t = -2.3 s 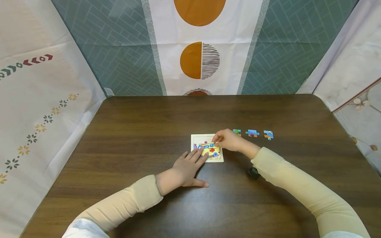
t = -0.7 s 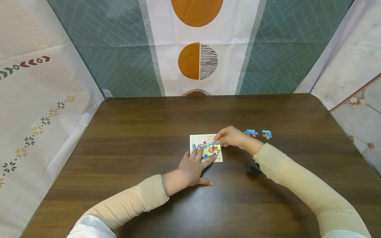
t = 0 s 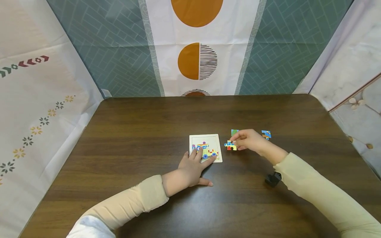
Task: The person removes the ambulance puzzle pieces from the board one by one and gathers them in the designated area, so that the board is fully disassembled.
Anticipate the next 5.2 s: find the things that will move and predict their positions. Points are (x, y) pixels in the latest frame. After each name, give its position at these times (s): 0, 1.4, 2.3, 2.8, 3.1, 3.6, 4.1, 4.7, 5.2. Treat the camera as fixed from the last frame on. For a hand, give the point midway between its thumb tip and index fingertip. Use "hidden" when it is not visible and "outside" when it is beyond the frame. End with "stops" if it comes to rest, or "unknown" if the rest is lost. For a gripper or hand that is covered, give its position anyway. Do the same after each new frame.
puzzle piece with red cross: (232, 145) (269, 147) stops
right hand: (231, 143) (269, 143) (270, 145) (270, 145) (270, 145) (264, 140) (237, 138) (218, 139) (207, 140)

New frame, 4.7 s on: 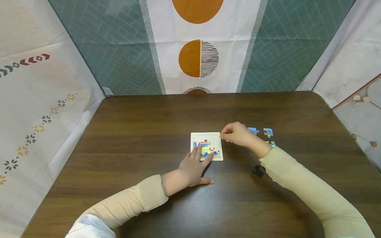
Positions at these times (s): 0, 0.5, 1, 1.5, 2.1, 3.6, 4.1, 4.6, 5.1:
right hand: (219, 137) (208, 138) (202, 141) stops

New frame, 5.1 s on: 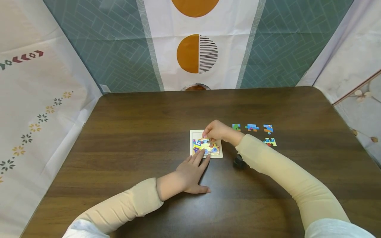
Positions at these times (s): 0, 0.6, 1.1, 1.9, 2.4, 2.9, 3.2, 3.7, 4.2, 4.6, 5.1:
yellow puzzle piece with blue window: (205, 143) (206, 143) (208, 140) (224, 135) (240, 135) (251, 139) stops
right hand: (203, 138) (203, 137) (205, 134) (222, 128) (238, 128) (248, 131) (251, 133) (252, 134) (251, 134) (252, 134) (245, 132)

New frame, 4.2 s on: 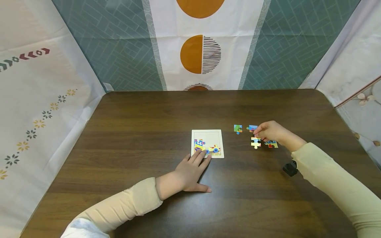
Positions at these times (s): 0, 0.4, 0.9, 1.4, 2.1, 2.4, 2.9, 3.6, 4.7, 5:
right hand: (253, 135) (254, 135) (247, 133) (230, 130) (206, 135) (200, 137) (198, 138) stops

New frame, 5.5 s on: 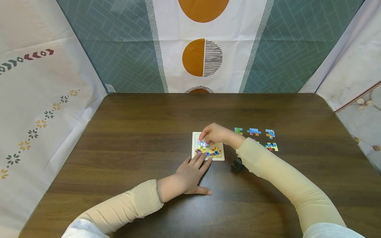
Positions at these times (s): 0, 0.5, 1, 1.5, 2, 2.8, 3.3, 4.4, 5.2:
puzzle piece with cartoon eyes: (204, 144) (210, 141) (222, 143) (235, 147) (242, 146) stops
right hand: (201, 140) (208, 138) (220, 139) (233, 144) (240, 143) (240, 143) (235, 143) (215, 147) (213, 148)

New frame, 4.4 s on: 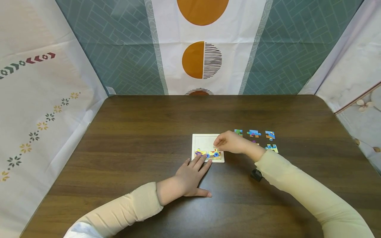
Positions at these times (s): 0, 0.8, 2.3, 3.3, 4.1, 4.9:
corner puzzle piece with blue wheel: (217, 155) (216, 156) (220, 154) (249, 154) (274, 159) (277, 163)
right hand: (214, 149) (212, 149) (218, 150) (248, 149) (270, 153) (275, 159)

